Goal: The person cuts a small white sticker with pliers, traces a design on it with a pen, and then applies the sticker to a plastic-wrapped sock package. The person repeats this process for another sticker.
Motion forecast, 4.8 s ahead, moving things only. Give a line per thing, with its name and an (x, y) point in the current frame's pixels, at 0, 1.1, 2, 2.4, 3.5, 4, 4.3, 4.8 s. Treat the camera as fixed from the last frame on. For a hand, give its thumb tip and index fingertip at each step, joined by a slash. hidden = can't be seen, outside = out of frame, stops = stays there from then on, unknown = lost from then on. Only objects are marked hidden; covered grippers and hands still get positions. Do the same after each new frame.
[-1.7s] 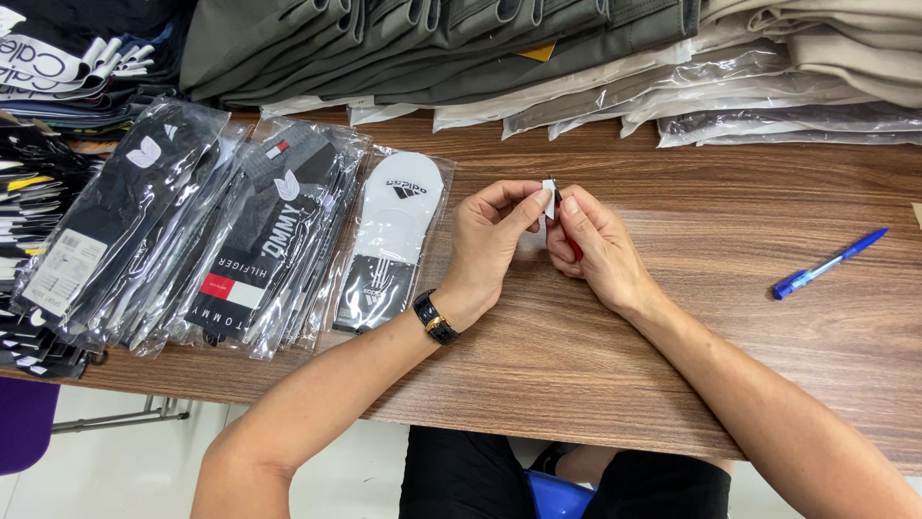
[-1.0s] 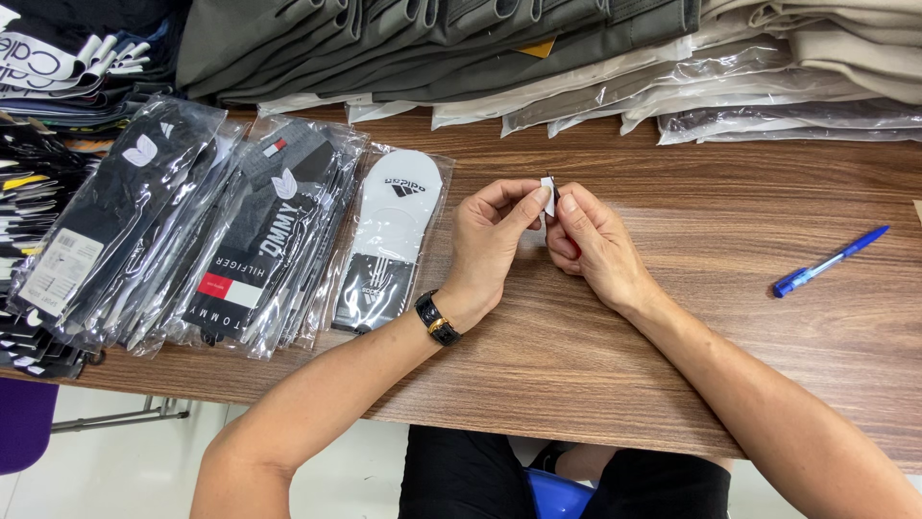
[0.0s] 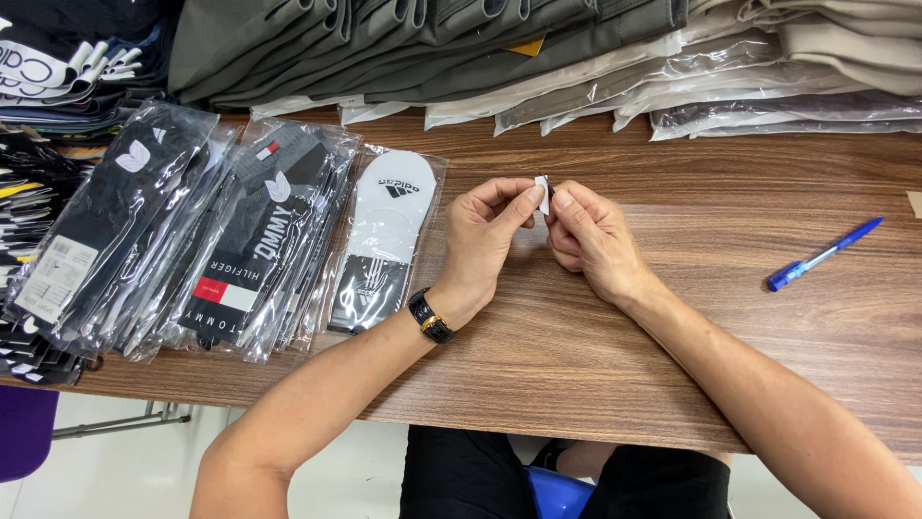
small white sticker: (542, 195) (543, 197) (547, 201) (549, 205) (552, 208) stops
red thread snips: (560, 228) (561, 225) (567, 226) (571, 225) (581, 227) stops
left hand: (536, 196)/(542, 189) (537, 198)/(544, 193) (542, 200)/(546, 196) (544, 203)/(550, 202) (547, 203)/(553, 199) (548, 203)/(554, 202) stops
right hand: (565, 195)/(557, 224) (564, 193)/(549, 224) (570, 197)/(565, 227) (572, 197)/(559, 228) (580, 199)/(572, 231) stops

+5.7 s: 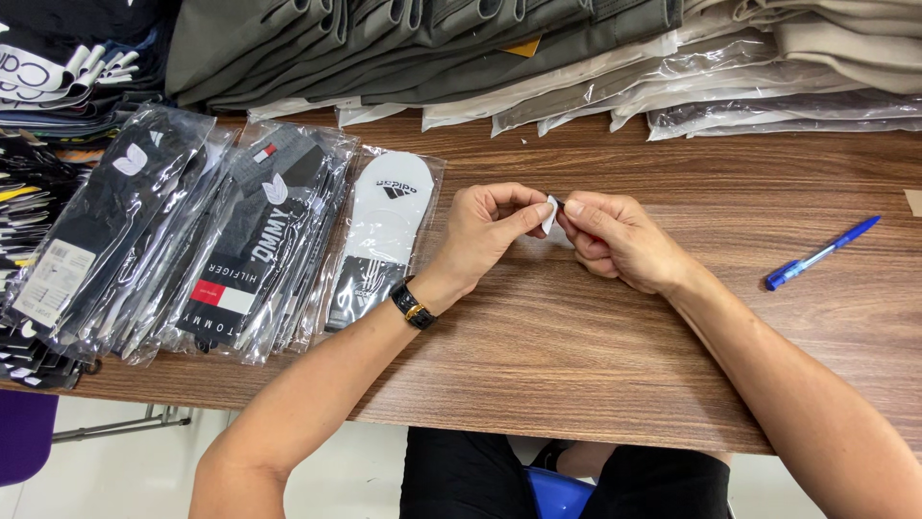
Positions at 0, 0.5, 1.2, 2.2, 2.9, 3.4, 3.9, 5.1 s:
small white sticker: (547, 216) (547, 221) (498, 131) hidden hidden (590, 272) (587, 299) (615, 315)
red thread snips: (581, 225) (581, 227) (585, 151) (606, 172) (688, 178) (761, 184) stops
blue ballpoint pen: (821, 254) (821, 254) (821, 254) (821, 254) (821, 254) (821, 254) (846, 317) (738, 280)
left hand: (546, 210)/(553, 207) (545, 212)/(553, 212) (492, 140)/(494, 127) (478, 142)/(483, 128) unknown
right hand: (576, 202)/(576, 233) (575, 206)/(585, 241) (577, 157)/(565, 139) (581, 190)/(583, 179) unknown

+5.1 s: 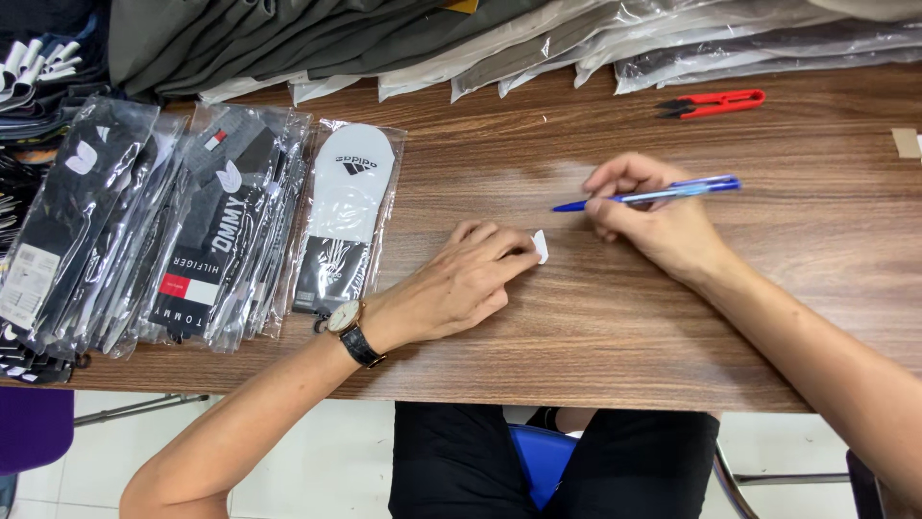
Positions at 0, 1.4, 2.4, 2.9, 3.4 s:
blue ballpoint pen: (648, 195) (608, 206) (613, 203) (618, 207) (623, 208)
left hand: (500, 295)/(539, 260) (511, 281)/(536, 241) stops
right hand: (586, 211)/(588, 196) (566, 236)/(581, 229) (567, 229)/(586, 223) (570, 235)/(588, 231) (568, 245)/(588, 238)

